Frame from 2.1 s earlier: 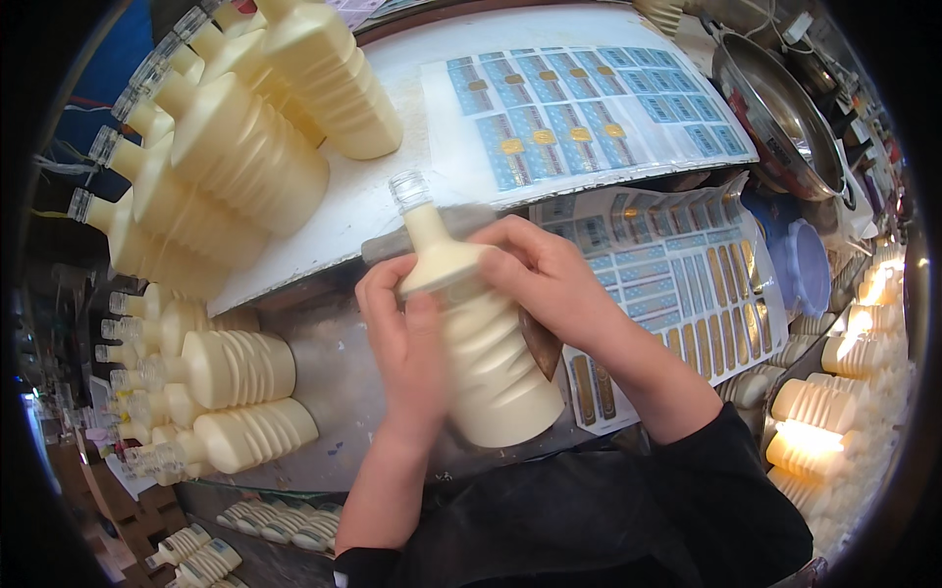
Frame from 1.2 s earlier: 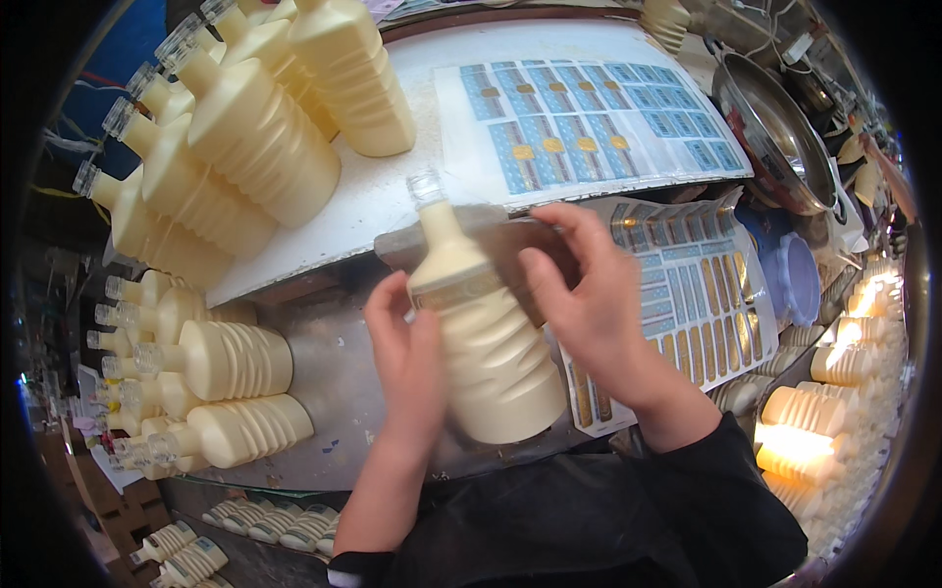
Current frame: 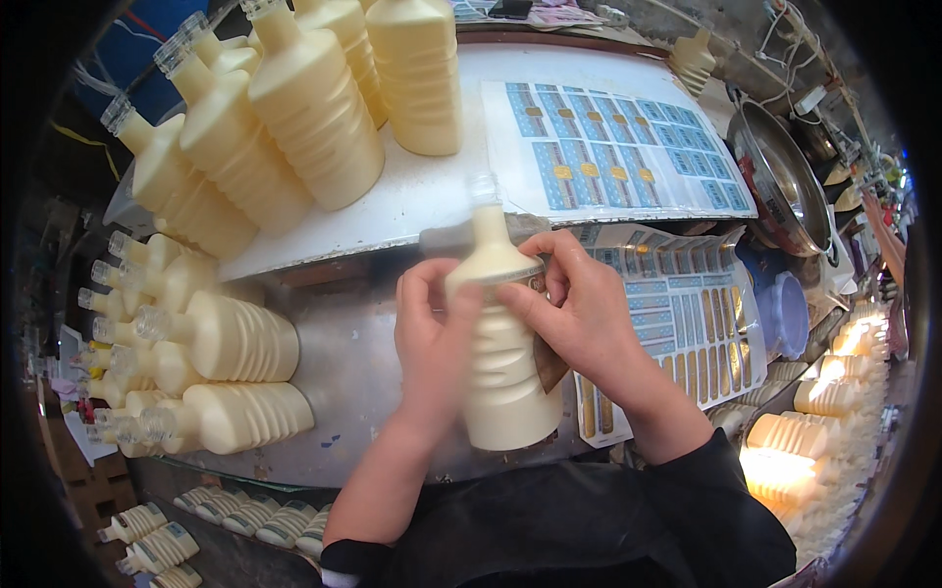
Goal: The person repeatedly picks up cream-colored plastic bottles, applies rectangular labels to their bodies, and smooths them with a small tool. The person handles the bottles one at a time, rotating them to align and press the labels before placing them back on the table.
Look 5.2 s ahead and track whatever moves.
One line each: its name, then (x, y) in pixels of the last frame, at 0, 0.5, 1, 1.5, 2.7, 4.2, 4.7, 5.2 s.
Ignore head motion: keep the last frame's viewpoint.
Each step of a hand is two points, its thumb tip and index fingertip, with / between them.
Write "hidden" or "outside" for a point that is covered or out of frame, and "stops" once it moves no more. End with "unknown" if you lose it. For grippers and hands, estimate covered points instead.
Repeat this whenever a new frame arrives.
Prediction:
brown smoothing scraper: (548, 362) (552, 364) (554, 356) (589, 260) (475, 272) (559, 217) (512, 239) (523, 228)
gold oblong label: (500, 282) (502, 286) (504, 288) (512, 290) hidden (483, 290) (475, 292) (479, 284)
left hand: (471, 284)/(456, 270) (467, 281)/(458, 270) (466, 289)/(459, 269) (435, 294)/(454, 269) (403, 293)/(452, 269) (419, 292)/(421, 266) (514, 369)/(436, 306) (520, 365)/(458, 279)
right hand: (504, 292)/(530, 255) (507, 292)/(537, 256) (502, 282)/(542, 250) (608, 234)/(596, 220) (510, 288)/(482, 254) (564, 215)/(580, 188) (521, 225)/(531, 195) (537, 217)/(547, 191)

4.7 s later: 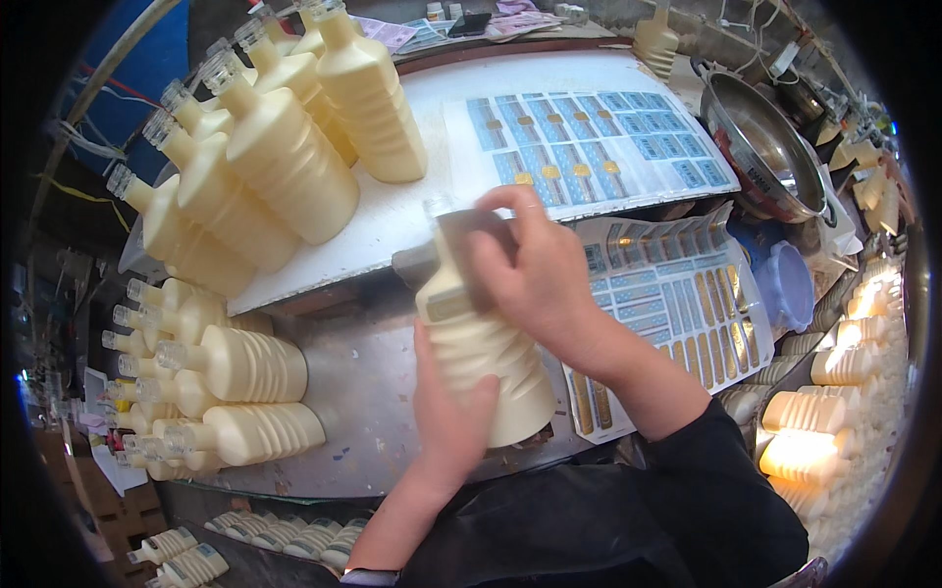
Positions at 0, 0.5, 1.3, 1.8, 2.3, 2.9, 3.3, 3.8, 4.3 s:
brown smoothing scraper: (474, 250) (486, 238) (626, 276) (632, 345) (618, 378) (603, 411) (567, 446) (547, 450) (559, 452)
gold oblong label: (453, 303) (456, 295) (453, 296) (463, 280) stops
wide blue label with gold seal: (608, 172) (608, 172) (605, 167) (594, 260) (498, 404) (505, 407) stops
left hand: (495, 372)/(421, 320) (505, 367)/(435, 292) (483, 410)/(414, 352) (508, 434)/(437, 382) (475, 393)/(433, 356) (447, 410)/(427, 366) (478, 401)/(436, 362) stops
right hand: (480, 236)/(488, 207) (496, 226)/(504, 200) (610, 219)/(605, 196) (608, 281)/(597, 272) (565, 421)/(550, 412) (574, 392)/(559, 375) (528, 393)/(529, 342) (503, 392)/(531, 314) (518, 397)/(531, 329)

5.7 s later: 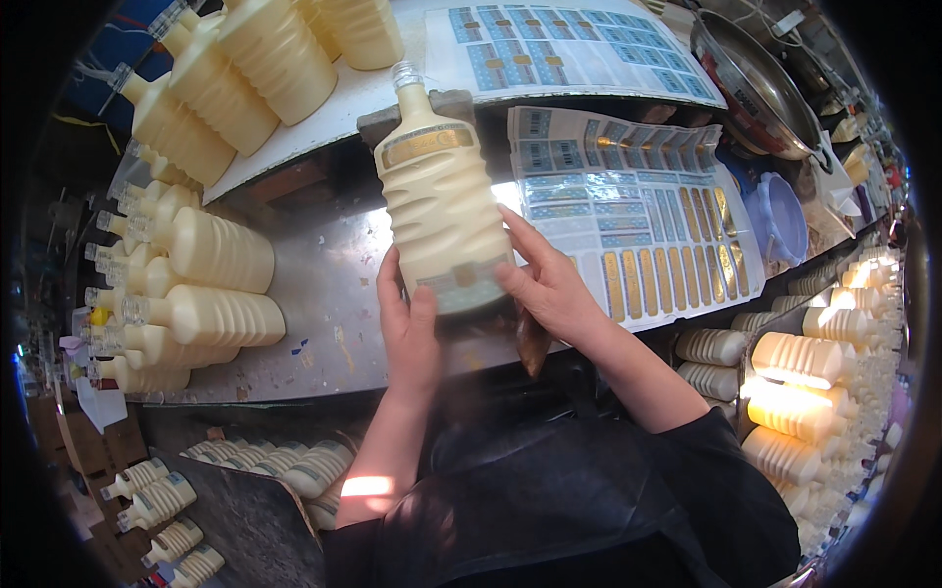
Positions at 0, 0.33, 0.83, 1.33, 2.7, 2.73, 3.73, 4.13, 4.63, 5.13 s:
brown smoothing scraper: (531, 341) (533, 341) (531, 339) (547, 327) (532, 347) (529, 345) (548, 288) (524, 291) (490, 295) (525, 297)
left hand: (419, 284)/(396, 244) (421, 285)/(396, 245) (423, 281)/(395, 240) (419, 300)/(397, 253) (426, 307)/(394, 254) (426, 301)/(397, 251) (428, 282)/(408, 246) (422, 283)/(405, 249) (437, 277)/(401, 244) (414, 288)/(401, 249)
right hand: (494, 268)/(501, 209) (493, 271)/(501, 209) (500, 261)/(501, 208) (523, 249)/(506, 226) (497, 267)/(493, 233) (494, 268)/(493, 234) (532, 234)/(516, 221) (499, 290)/(477, 256) (503, 296)/(511, 264) (534, 277)/(539, 255)

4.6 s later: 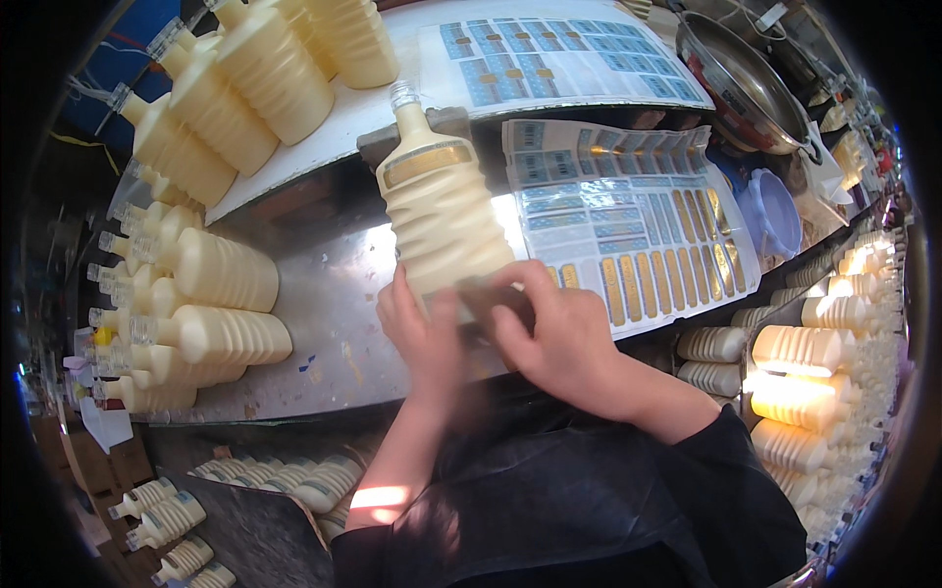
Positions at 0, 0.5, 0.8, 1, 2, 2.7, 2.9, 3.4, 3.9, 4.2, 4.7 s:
cream ribbed bottle: (442, 218) (437, 221) (442, 219) (444, 218) (445, 217) (437, 220) (439, 222) (450, 206) (449, 214) (453, 224) (459, 243)
brown smoothing scraper: (493, 306) (527, 306) (526, 311) (493, 306) (520, 310) (512, 308) (539, 295) (456, 307) (525, 301) (521, 311) (550, 293)
gold oblong label: (427, 162) (425, 162) (429, 159) (431, 155) (432, 158) (423, 163) (424, 163) (430, 154) (429, 164) (439, 164) (440, 215)
wide blue label with gold seal: (456, 298) (460, 299) (467, 295) (473, 292) (468, 297) (461, 299) (468, 297) (470, 298) (471, 298) (463, 302) (488, 334)
left hand: (441, 290)/(403, 259) (418, 302)/(404, 264) (465, 319)/(410, 272) (480, 311)/(426, 269) (476, 313)/(412, 271) (418, 288)/(399, 267) (415, 289)/(400, 265) (478, 306)/(430, 268) (435, 288)/(378, 242) (403, 161)/(388, 149) (431, 144)/(428, 143)
right hand: (506, 306)/(512, 274) (535, 286)/(539, 264) (537, 293)/(540, 266) (500, 311)/(501, 286) (531, 289)/(532, 268) (517, 291)/(518, 268) (547, 274)/(550, 257) (485, 307)/(486, 289) (535, 278)/(537, 260) (533, 293)/(536, 267) (561, 271)/(557, 254)

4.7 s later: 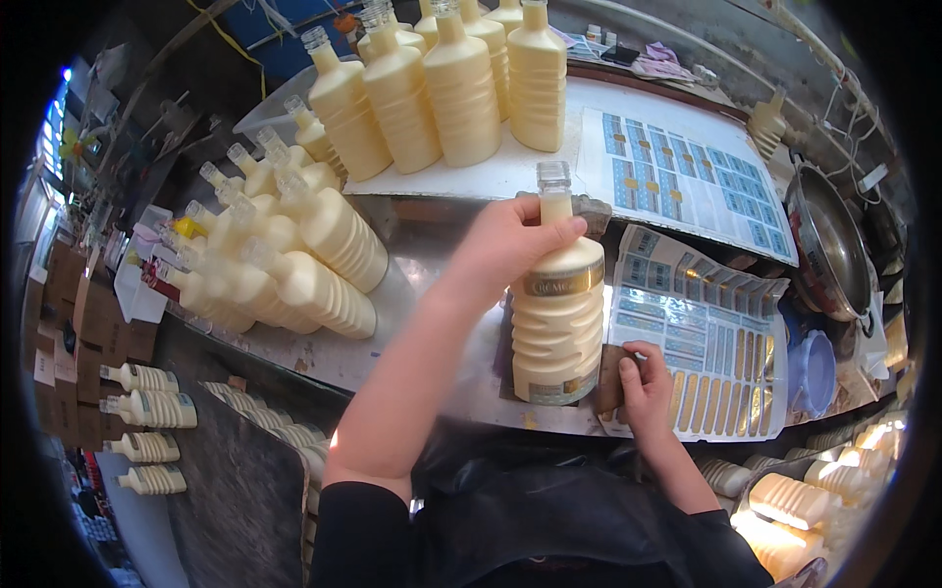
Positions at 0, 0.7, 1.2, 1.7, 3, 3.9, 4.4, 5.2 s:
cream ribbed bottle: (558, 309) (367, 488) (173, 504) (167, 442) (157, 415) stops
cream ribbed bottle: (318, 293) (318, 293) (318, 293) (318, 293) (361, 313) (564, 301) (558, 286) (559, 292)
brown smoothing scraper: (611, 378) (569, 265) (514, 244) (580, 284) (531, 307) (611, 394) (589, 390) (645, 430)
left hand: (580, 226)/(572, 221) (385, 553)/(357, 551) (136, 485)/(135, 494) (136, 430)/(138, 444) (371, 307)/(326, 285) (545, 277)/(545, 254) (563, 326)/(521, 256) (542, 368)/(514, 306)
right hand: (627, 363)/(629, 348) (587, 261)/(574, 238) (525, 238)/(509, 216) (590, 280)/(579, 260) (535, 282)/(513, 279) (590, 346)/(599, 301) (581, 328)/(593, 293) (644, 392)/(644, 376)

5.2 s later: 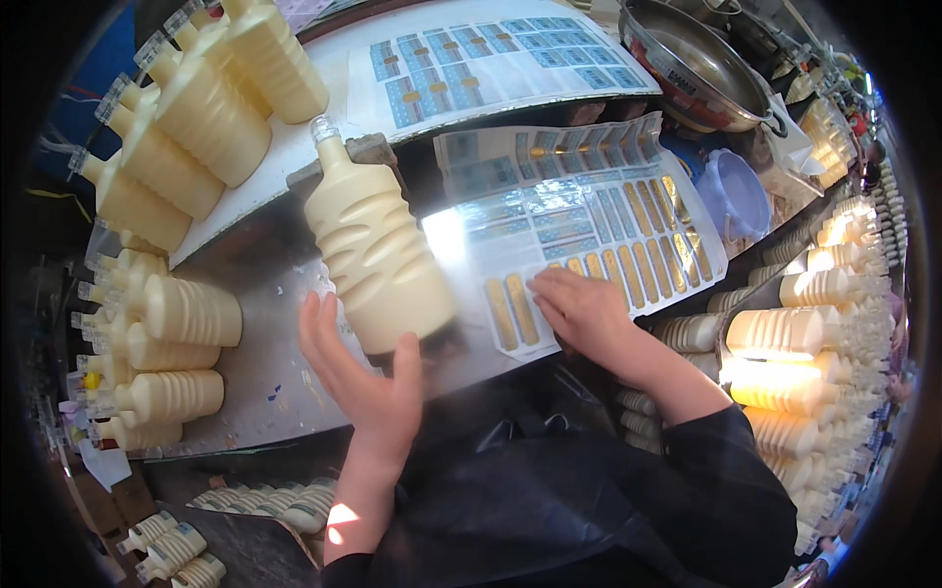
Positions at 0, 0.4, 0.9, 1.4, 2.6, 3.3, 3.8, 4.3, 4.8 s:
brown smoothing scraper: (565, 341) (560, 311) (562, 306) (540, 277) (434, 240) (440, 247) (457, 242) (447, 253) (444, 258)
narrow blue label: (503, 262) (503, 262) (503, 262) (485, 241) (363, 213) (374, 219) (377, 219) (375, 222) (371, 226)
left hand: (401, 340)/(328, 298) (517, 352)/(530, 320) (504, 288)/(497, 269) (505, 289)/(501, 271) (353, 241)/(310, 209) (337, 215)/(334, 206) (329, 217)/(327, 205) (326, 220)/(324, 206) (318, 223)/(321, 209)
right hand: (543, 303)/(534, 285) (539, 257)/(532, 236) (548, 260)/(530, 229) (514, 237)/(514, 230) (376, 193)/(385, 199) (385, 196)/(392, 199) (397, 193)/(408, 198) (399, 195)/(406, 196) (395, 194)/(406, 189)

